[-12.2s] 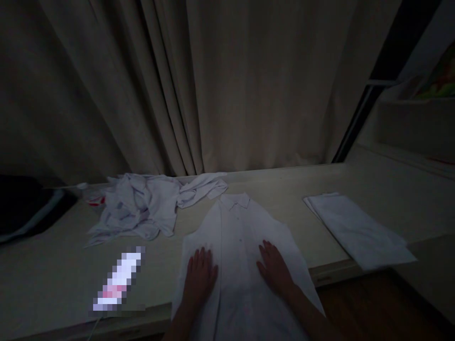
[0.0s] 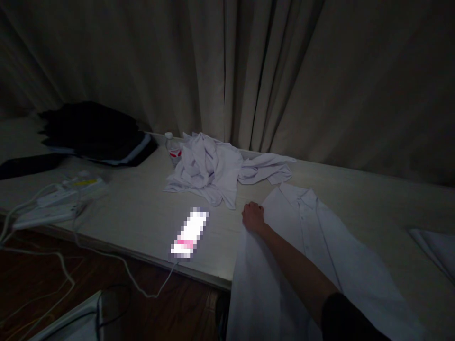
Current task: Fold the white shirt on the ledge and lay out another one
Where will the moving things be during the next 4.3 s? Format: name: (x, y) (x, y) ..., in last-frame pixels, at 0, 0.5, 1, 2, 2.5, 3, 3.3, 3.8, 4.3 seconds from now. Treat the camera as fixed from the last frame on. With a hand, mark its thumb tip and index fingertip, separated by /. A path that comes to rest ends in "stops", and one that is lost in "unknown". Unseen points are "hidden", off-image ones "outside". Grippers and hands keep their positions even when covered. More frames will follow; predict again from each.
white collared button-up shirt: (320, 270) (311, 271) (314, 260) (309, 256) stops
right hand: (244, 212)/(245, 211) (243, 211)/(244, 203) (270, 199)/(269, 192) (264, 202)/(268, 193) stops

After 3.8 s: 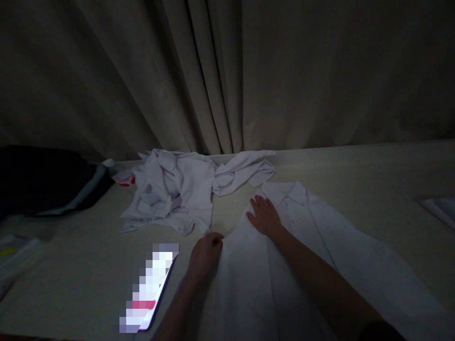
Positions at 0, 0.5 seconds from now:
left hand: (221, 243)/(225, 242) (230, 248)/(232, 235)

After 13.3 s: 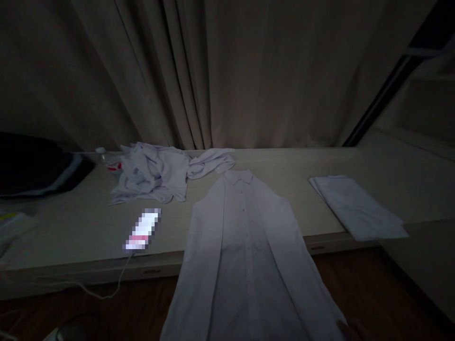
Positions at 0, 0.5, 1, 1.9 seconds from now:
white collared button-up shirt: hidden hidden (248, 235) (244, 210)

